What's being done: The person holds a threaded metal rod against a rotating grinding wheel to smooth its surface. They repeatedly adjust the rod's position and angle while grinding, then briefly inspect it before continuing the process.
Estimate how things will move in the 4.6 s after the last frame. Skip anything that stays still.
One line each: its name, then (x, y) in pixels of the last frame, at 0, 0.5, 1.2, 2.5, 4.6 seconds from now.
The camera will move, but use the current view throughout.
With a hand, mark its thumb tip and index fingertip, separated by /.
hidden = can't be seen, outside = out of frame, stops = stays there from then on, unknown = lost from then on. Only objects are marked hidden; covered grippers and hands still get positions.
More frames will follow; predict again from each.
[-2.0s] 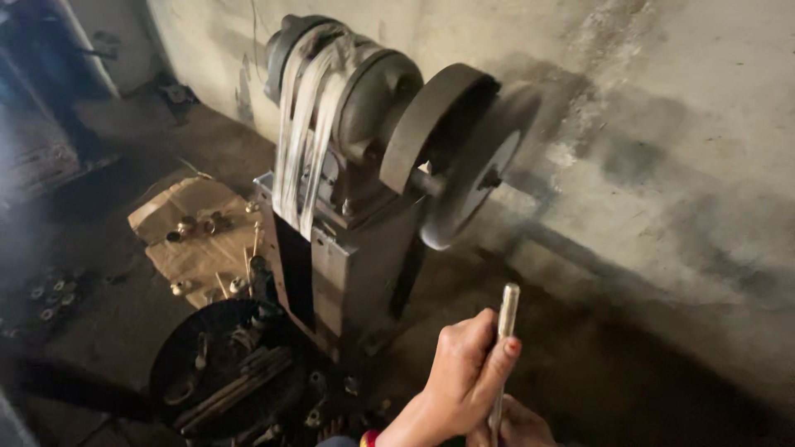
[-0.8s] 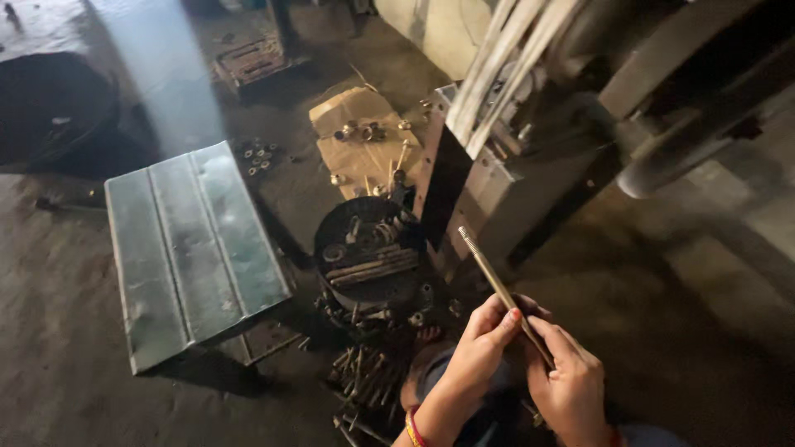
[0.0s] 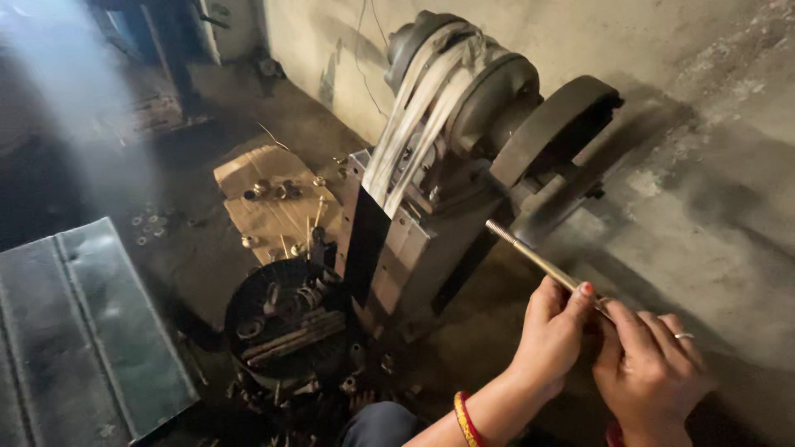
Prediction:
polished brass rod: (553, 271) (560, 279) (563, 285) (558, 286) (268, 221)
left hand: (589, 284)/(590, 288) (578, 283)/(582, 296) (575, 281)/(577, 292) (572, 284)/(571, 294) (267, 196)/(238, 169)
right hand: (611, 309)/(613, 307) (604, 311)/(610, 309) (591, 315)/(604, 306) (593, 319)/(598, 309) (426, 351)/(424, 333)

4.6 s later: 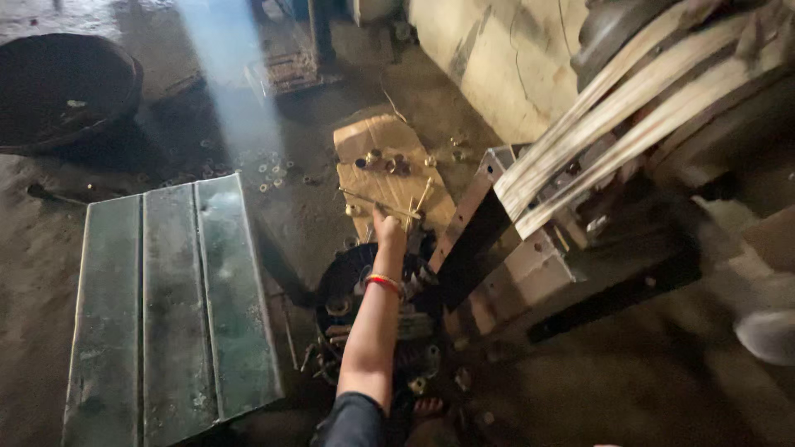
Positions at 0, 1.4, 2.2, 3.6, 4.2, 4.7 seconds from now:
polished brass rod: (380, 205) (372, 227) stops
left hand: (396, 192)/(372, 155) (405, 333)/(408, 328) (454, 361)/(460, 344) outside outside (749, 280)/(757, 275)
right hand: (546, 433)/(543, 403) outside outside outside outside outside

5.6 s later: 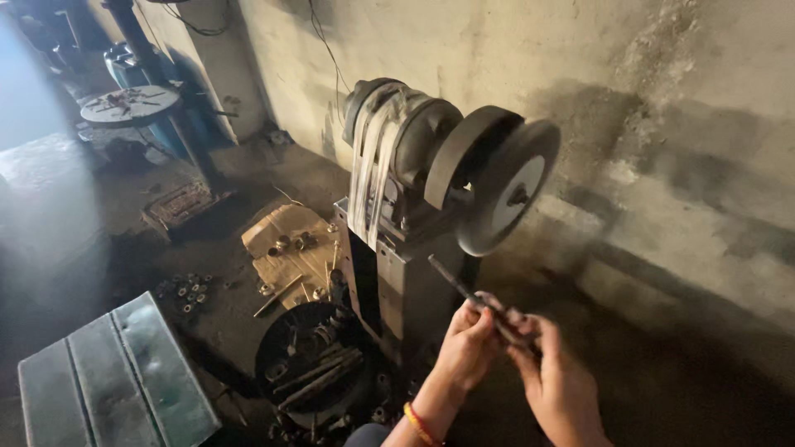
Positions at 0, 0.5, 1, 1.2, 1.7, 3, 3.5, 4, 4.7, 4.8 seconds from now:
tarnished threaded metal rod: (482, 307) (495, 271) (485, 264) (481, 262) (482, 263) (504, 281) (504, 280) (502, 280) (493, 276) (495, 277)
left hand: (488, 308)/(495, 308) (496, 265)/(511, 264) (486, 258)/(502, 263) (484, 255)/(498, 262) (486, 259)/(498, 269) (512, 275)/(522, 286) (513, 274)/(524, 285) (511, 277)/(520, 285) (499, 271)/(509, 281) (502, 270)/(512, 282)
right hand: (509, 347)/(533, 313) (523, 290)/(544, 284) (508, 280)/(526, 273) (507, 279)/(522, 274) (510, 285)/(523, 280) (536, 304)/(548, 300) (536, 305)/(551, 302) (536, 303)/(551, 303) (520, 298)/(535, 296) (523, 299)/(536, 297)

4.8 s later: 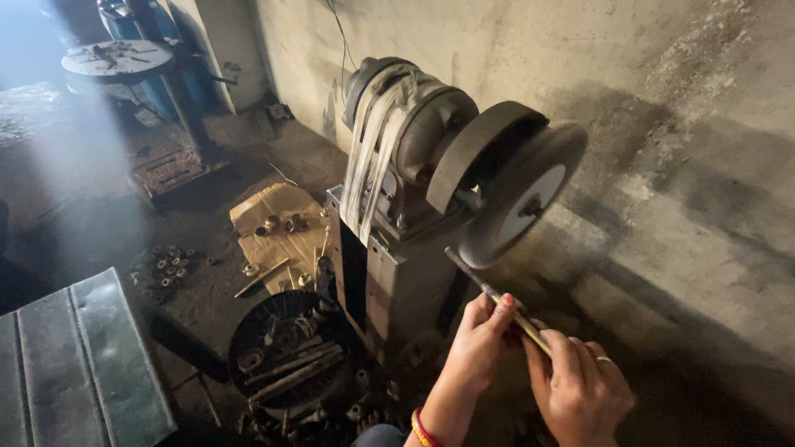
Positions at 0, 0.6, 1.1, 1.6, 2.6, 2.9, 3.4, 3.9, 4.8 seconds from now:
tarnished threaded metal rod: (499, 302) (502, 309) (506, 317) (487, 288) (481, 283) (486, 287) (491, 292) (485, 287) (492, 292)
left hand: (508, 294)/(518, 308) (512, 304)/(520, 317) (518, 314)/(522, 328) (494, 282)/(502, 296) (494, 287)/(506, 296) (506, 290)/(515, 302) (513, 298)/(524, 309) (505, 292)/(515, 300) (511, 293)/(518, 303)
right hand: (530, 333)/(547, 333) (537, 341)/(551, 339) (541, 352)/(557, 357) (522, 317)/(531, 311) (511, 312)/(524, 308) (519, 315)/(534, 313) (525, 322)/(543, 321) (523, 317)/(532, 313) (539, 329)/(539, 318)

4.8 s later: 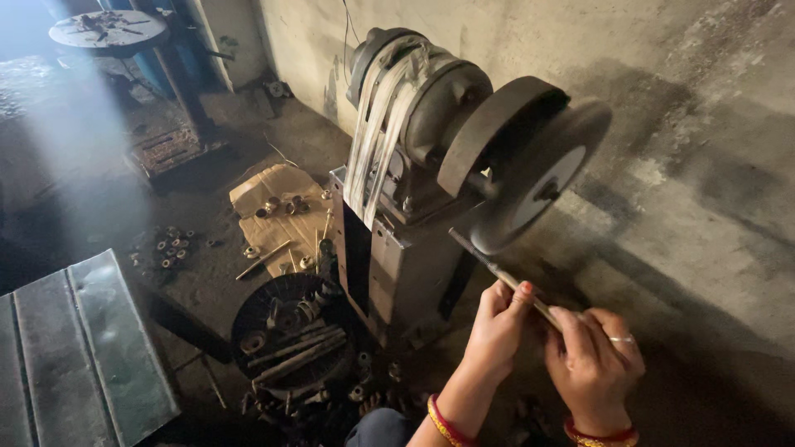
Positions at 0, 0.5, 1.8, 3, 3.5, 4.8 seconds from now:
tarnished threaded metal rod: (507, 279) (495, 268) (495, 273) (490, 271) (502, 282) (489, 273)
left hand: (527, 282)/(533, 291) (512, 272)/(528, 277) (511, 271)/(519, 284) (509, 272)/(519, 283) (522, 282)/(532, 294) (511, 279)/(520, 278)
right hand: (557, 319)/(557, 308) (541, 306)/(545, 297) (544, 309)/(545, 299) (532, 312)/(538, 306) (552, 320)/(550, 317) (525, 310)/(534, 305)

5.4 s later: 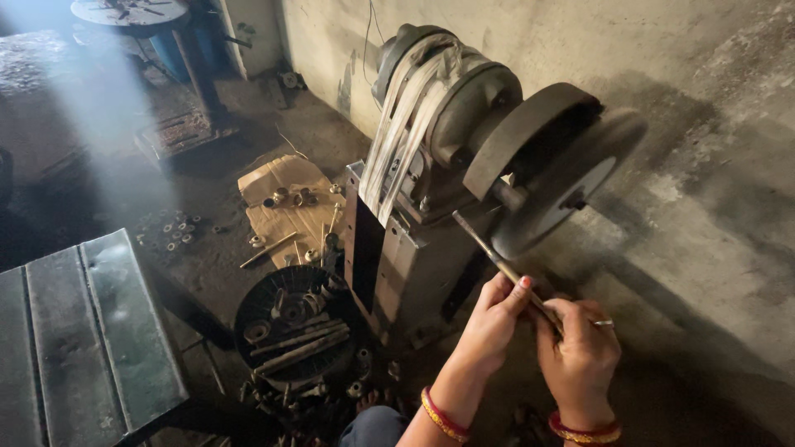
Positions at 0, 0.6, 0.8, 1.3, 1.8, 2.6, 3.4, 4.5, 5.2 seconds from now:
right hand: (537, 308)/(549, 304) (548, 322)/(556, 309) (552, 313)/(556, 303) (545, 311)/(552, 303) (540, 305)/(547, 301) (544, 309)/(541, 302) (544, 322)/(558, 315) (543, 317)/(560, 317) (548, 312)/(557, 315)

